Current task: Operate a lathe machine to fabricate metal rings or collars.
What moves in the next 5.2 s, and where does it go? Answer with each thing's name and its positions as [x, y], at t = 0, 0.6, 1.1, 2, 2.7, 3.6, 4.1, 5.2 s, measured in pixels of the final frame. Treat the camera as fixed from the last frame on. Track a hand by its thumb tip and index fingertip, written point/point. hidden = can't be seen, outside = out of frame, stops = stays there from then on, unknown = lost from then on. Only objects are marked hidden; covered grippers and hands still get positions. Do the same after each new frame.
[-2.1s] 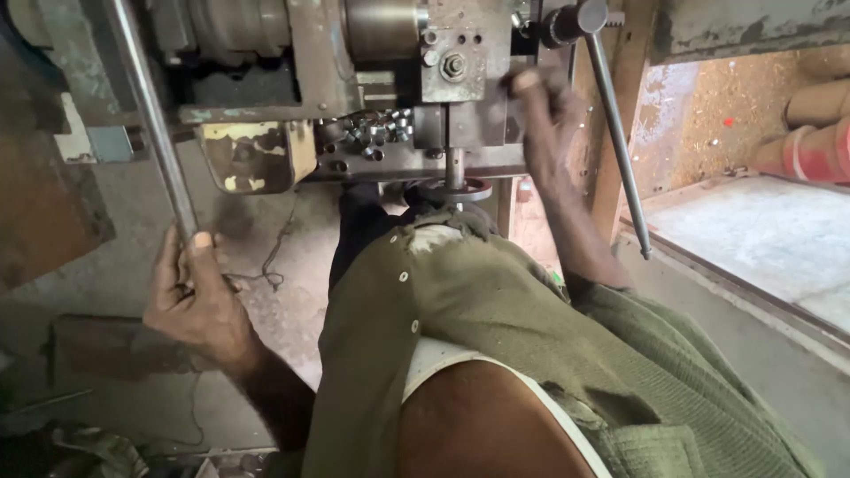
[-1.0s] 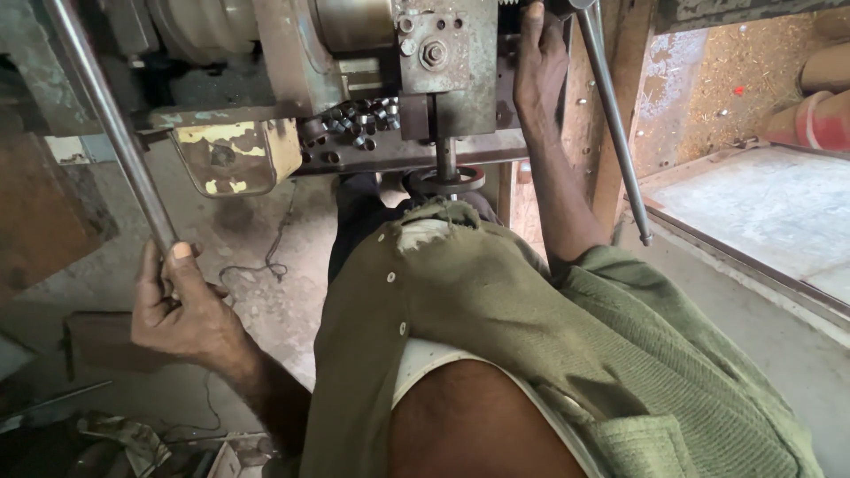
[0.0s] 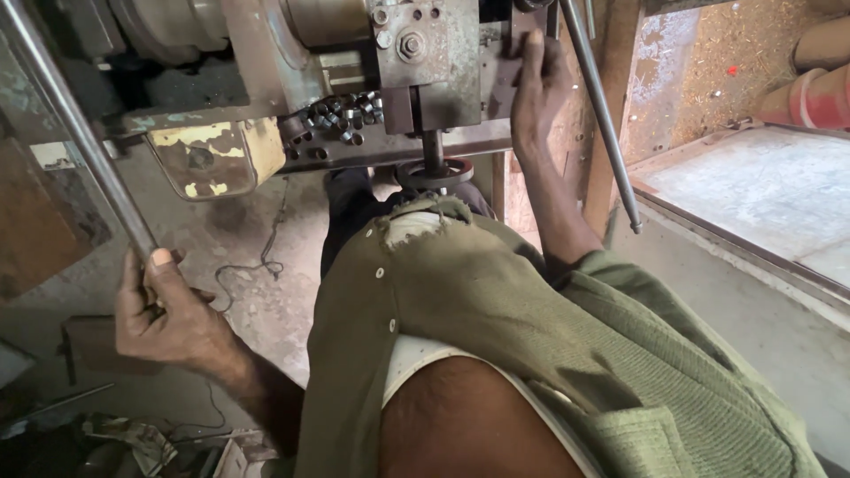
long steel lathe lever: [82, 133] [83, 130] [88, 152] [72, 203] outside outside outside outside
left hand: [163, 262]/[140, 249] [160, 250]/[140, 239] [152, 252]/[131, 246] [41, 317]/[82, 306] [78, 311]/[93, 329] [79, 332]/[89, 276] outside/[20, 254] outside
right hand: [536, 41]/[522, 48] [576, 28]/[618, 5] outside outside [520, 69]/[525, 55] [381, 276]/[390, 281] [465, 215]/[406, 167] [401, 217]/[407, 218]

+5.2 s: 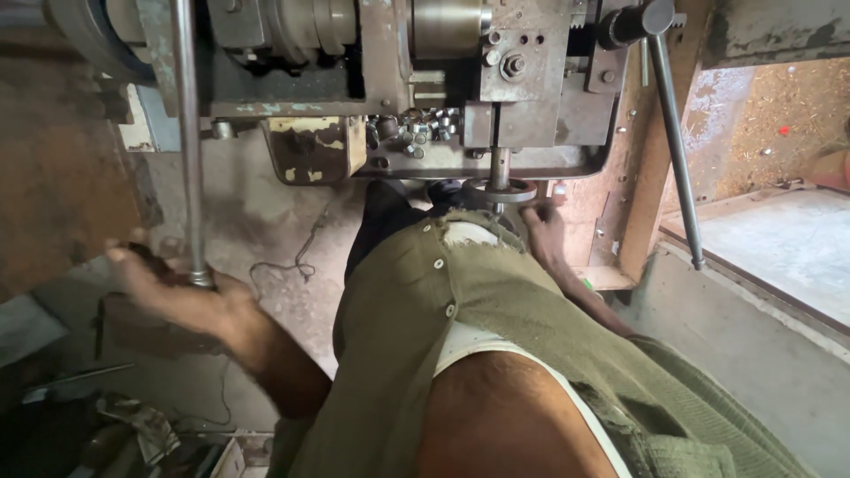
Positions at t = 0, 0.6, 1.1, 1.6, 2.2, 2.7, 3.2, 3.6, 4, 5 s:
long steel lathe lever: [190, 133] [99, 82] [72, 49] [69, 45] [70, 50] [73, 49] [80, 56] [70, 54] [69, 46] [63, 55]
round metal handwheel: [499, 190] [479, 185] [472, 181] [485, 188] [485, 188] [485, 188] [482, 178] [480, 178] stops
left hand: [137, 267]/[118, 241] [71, 238]/[6, 240] [46, 220]/outside outside outside outside outside outside outside [8, 246]/outside
right hand: [527, 207]/[531, 209] [498, 207]/[487, 213] [459, 192]/[448, 179] [448, 204]/[445, 192] [485, 197]/[483, 184] [484, 195]/[483, 186] [526, 183]/[492, 203] [535, 176]/[501, 203] [542, 175]/[508, 212] [473, 188]/[472, 186]

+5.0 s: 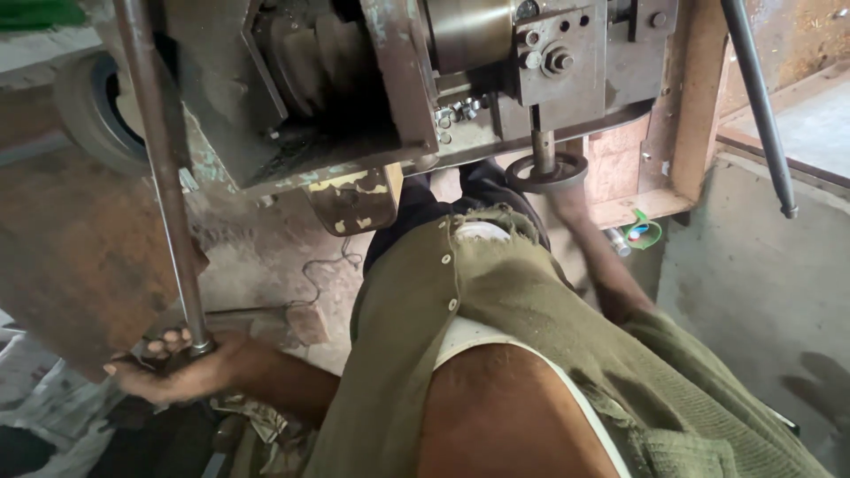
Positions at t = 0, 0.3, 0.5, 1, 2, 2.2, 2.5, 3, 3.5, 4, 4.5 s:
long steel lathe lever: [162, 166] [161, 173] [180, 173] [157, 178] [163, 183] [163, 182] [163, 179] [175, 179] [160, 179] [168, 182] [168, 182]
left hand: [182, 346]/[120, 367] [186, 332]/[119, 377] [193, 335]/[151, 371] [166, 341]/[105, 381] [167, 343]/[109, 382] [166, 345]/[110, 381] [164, 345]/[110, 376] [172, 353]/[127, 379] [157, 344]/[105, 388] [168, 346]/[114, 381] [172, 343]/[113, 380]
right hand: [539, 175]/[536, 171] [514, 194]/[512, 183] [547, 178]/[537, 166] [542, 179]/[543, 164] [603, 157]/[560, 160] [514, 195]/[517, 180] [573, 183]/[561, 177] [521, 185]/[511, 175] [513, 192]/[517, 183] [608, 160]/[565, 170] [612, 152]/[565, 167]

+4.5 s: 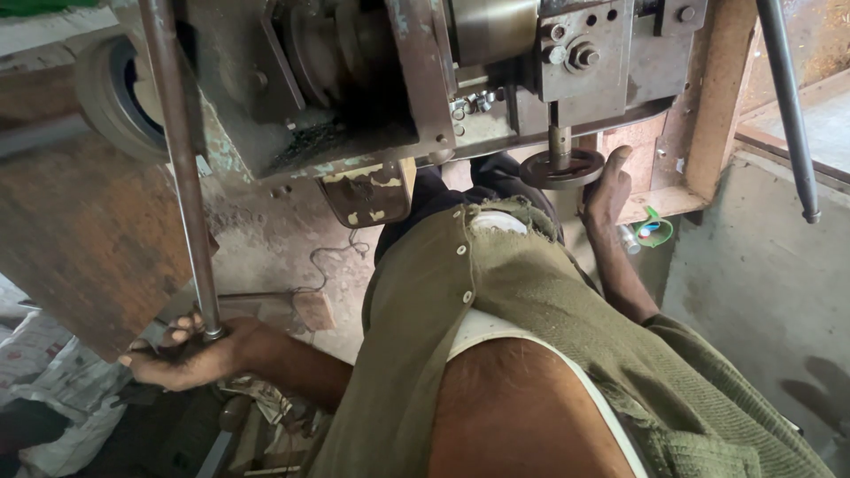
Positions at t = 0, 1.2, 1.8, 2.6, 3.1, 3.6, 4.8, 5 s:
long steel lathe lever: [183, 162] [183, 161] [187, 161] [175, 143] [183, 161] [209, 163] [190, 166] [191, 167]
left hand: [185, 324]/[126, 359] [182, 327]/[120, 359] [181, 322]/[129, 360] [184, 327]/[131, 361] [171, 340]/[133, 354] [164, 357]/[142, 357] [182, 334]/[125, 363] [192, 325]/[126, 365]
right hand: [631, 148]/[581, 162] [546, 193]/[536, 181] [617, 159]/[577, 158] [633, 148]/[588, 180] [584, 173]/[575, 183] [547, 183]/[534, 171] [631, 151]/[587, 179] [632, 149]/[584, 175]

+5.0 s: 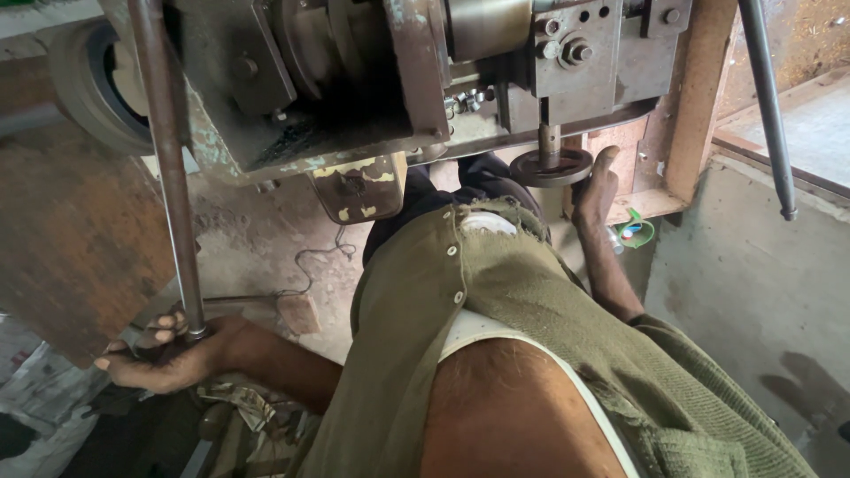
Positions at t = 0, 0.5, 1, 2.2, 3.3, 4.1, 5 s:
left hand: [169, 323]/[98, 365] [134, 359]/[96, 352] [178, 325]/[121, 361] [173, 319]/[106, 362] [151, 326]/[100, 372] [186, 334]/[105, 368] [174, 321]/[104, 366]
right hand: [617, 149]/[570, 175] [511, 179]/[511, 172] [535, 185]/[519, 173] [619, 154]/[574, 172] [555, 198]/[534, 192] [567, 180]/[555, 172] [619, 153]/[576, 175]

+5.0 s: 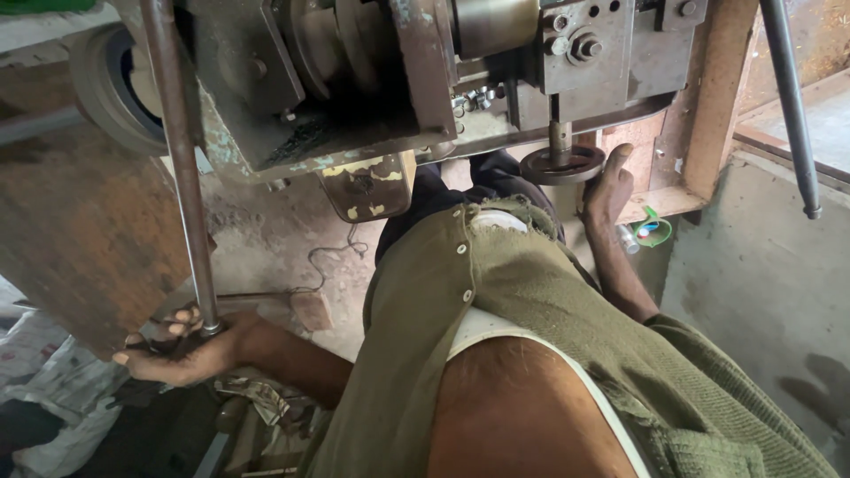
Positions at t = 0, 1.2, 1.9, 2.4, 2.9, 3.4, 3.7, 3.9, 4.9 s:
long steel lathe lever: [183, 159] [203, 173] [189, 170] [200, 171] [198, 175] [196, 177] [198, 174] [211, 175] [202, 174]
left hand: [186, 317]/[119, 360] [200, 319]/[150, 363] [180, 321]/[112, 353] [182, 319]/[132, 363] [190, 320]/[132, 364] [194, 322]/[131, 364] [176, 322]/[132, 358] [202, 351]/[148, 373] [194, 320]/[141, 366]
right hand: [629, 147]/[585, 171] [546, 174]/[532, 165] [537, 174]/[539, 159] [635, 152]/[584, 171] [639, 145]/[585, 155] [561, 168]/[553, 168] [528, 184]/[526, 172] [565, 175]/[548, 161] [638, 152]/[585, 160]

